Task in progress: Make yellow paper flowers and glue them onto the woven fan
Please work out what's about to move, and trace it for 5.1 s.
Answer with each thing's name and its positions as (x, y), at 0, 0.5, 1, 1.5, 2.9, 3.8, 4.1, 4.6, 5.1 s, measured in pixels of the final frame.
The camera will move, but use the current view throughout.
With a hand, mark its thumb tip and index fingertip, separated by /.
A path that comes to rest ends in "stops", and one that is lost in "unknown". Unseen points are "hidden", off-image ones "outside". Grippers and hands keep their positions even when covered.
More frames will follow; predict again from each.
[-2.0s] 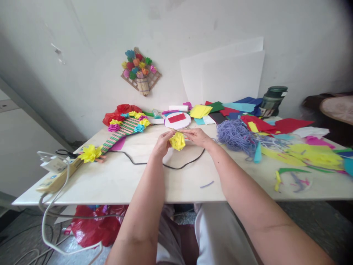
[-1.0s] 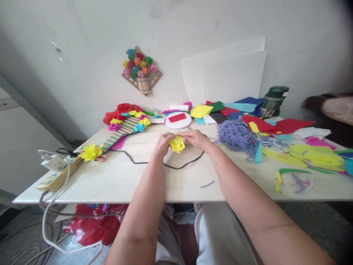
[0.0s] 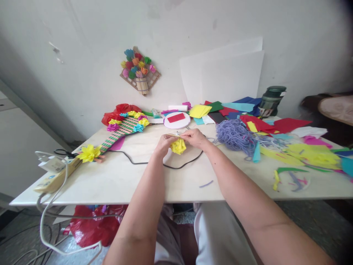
left hand: (179, 139)/(179, 141) (179, 139)/(179, 140) (179, 135)/(177, 139) (180, 137)/(176, 141) (177, 136)/(178, 139) (175, 137)/(178, 132) stops

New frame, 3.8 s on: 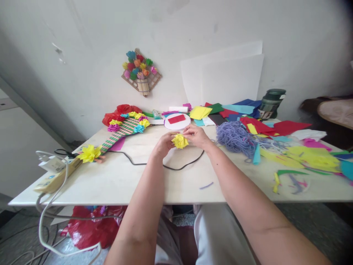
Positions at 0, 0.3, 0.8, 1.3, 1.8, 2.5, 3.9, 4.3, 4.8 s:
yellow paper flower: (180, 141) (180, 141) (179, 142) (179, 142) (179, 141) (179, 141) (174, 149) (175, 149) (166, 142)
thin wooden stick: (180, 133) (181, 132) (181, 133) (181, 133) (180, 133) (180, 133) (174, 140) (175, 141) (171, 132)
left hand: (175, 138)/(178, 134) (179, 141)/(178, 131) (178, 141)/(179, 135) (177, 141)/(178, 134) (178, 141)/(178, 133) (175, 136)/(179, 135) (170, 141)/(174, 141) (170, 141)/(173, 142) (158, 135)/(162, 136)
right hand: (183, 135)/(182, 136) (182, 135)/(182, 136) (182, 136)/(182, 137) (183, 136)/(182, 137) (183, 136)/(182, 136) (184, 136)/(180, 137) (178, 142)/(173, 143) (177, 142)/(174, 142) (185, 140)/(184, 139)

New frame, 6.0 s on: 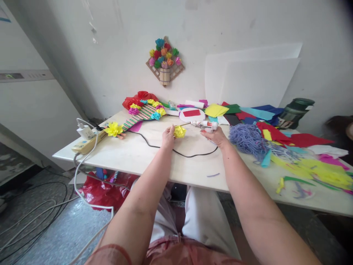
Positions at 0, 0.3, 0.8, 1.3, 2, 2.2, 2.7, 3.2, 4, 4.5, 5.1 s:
yellow paper flower: (179, 132) (180, 132) (180, 133) (181, 133) (180, 133) (181, 133) (173, 127) (177, 128) (186, 135) stops
thin wooden stick: (185, 124) (183, 125) hidden hidden hidden hidden (181, 115) (189, 116) (189, 128) stops
white hot glue gun: (206, 125) (201, 127) (196, 129) (195, 129) (194, 129) (195, 129) (202, 126) (193, 131) hidden hidden hidden
left hand: (174, 124)/(177, 126) (175, 124)/(178, 126) (176, 123)/(179, 127) (176, 123)/(179, 126) (176, 123)/(179, 126) (176, 123)/(179, 126) (165, 124)/(169, 123) (170, 122)/(174, 122) (183, 127)/(185, 129) (186, 129)/(187, 130) (186, 129)/(188, 130)
right hand: (201, 133)/(201, 130) (196, 133)/(197, 131) (193, 135)/(195, 132) (192, 135)/(194, 132) (191, 135)/(195, 133) (191, 135)/(194, 132) (196, 133)/(197, 131) (199, 136)/(196, 129) (193, 130)/(190, 126) (192, 131)/(189, 130) (192, 131)/(189, 130)

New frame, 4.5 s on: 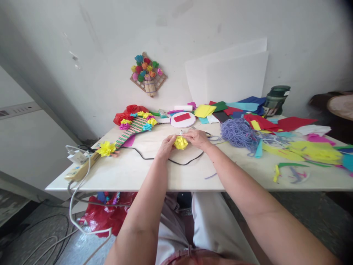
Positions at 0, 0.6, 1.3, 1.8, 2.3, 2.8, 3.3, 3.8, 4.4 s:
thin wooden stick: (181, 135) (181, 135) (182, 135) (183, 135) (182, 135) (182, 135) (181, 136) (181, 134) (190, 134)
left hand: (177, 135)/(179, 136) (177, 136)/(180, 136) (178, 140)/(179, 135) (178, 141)/(179, 136) (178, 141)/(179, 136) (177, 142)/(178, 136) stops
right hand: (184, 136)/(181, 136) (184, 137)/(181, 136) (184, 136)/(181, 135) (184, 136)/(181, 136) (184, 136)/(180, 136) (183, 136)/(181, 137) (184, 137)/(180, 138) (184, 136)/(183, 135) (188, 134)/(190, 135)

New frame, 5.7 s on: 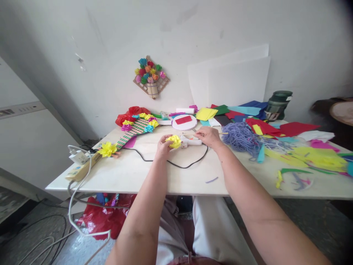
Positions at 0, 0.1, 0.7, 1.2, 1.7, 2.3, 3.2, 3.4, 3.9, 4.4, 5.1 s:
yellow paper flower: (174, 141) (174, 141) (174, 139) (178, 138) (185, 141) (183, 149) (183, 149) (184, 149) (184, 148) (181, 149) (182, 150)
thin wooden stick: (196, 132) (197, 132) (205, 129) (187, 129) (188, 128) (180, 135) (180, 134) (181, 134) (183, 131) (179, 136) (182, 139)
left hand: (174, 142)/(171, 136) (173, 141)/(170, 136) (174, 141)/(171, 133) (177, 140)/(174, 134) (184, 143)/(182, 135) (181, 142)/(181, 142) stops
right hand: (195, 134)/(195, 135) (198, 133)/(197, 133) (208, 133)/(206, 134) (186, 138)/(185, 134) (189, 136)/(186, 134) (184, 141)/(181, 139) (184, 140)/(182, 140) (183, 140)/(184, 142) (185, 135)/(189, 142) (186, 139)/(182, 137) (186, 142)/(181, 140)

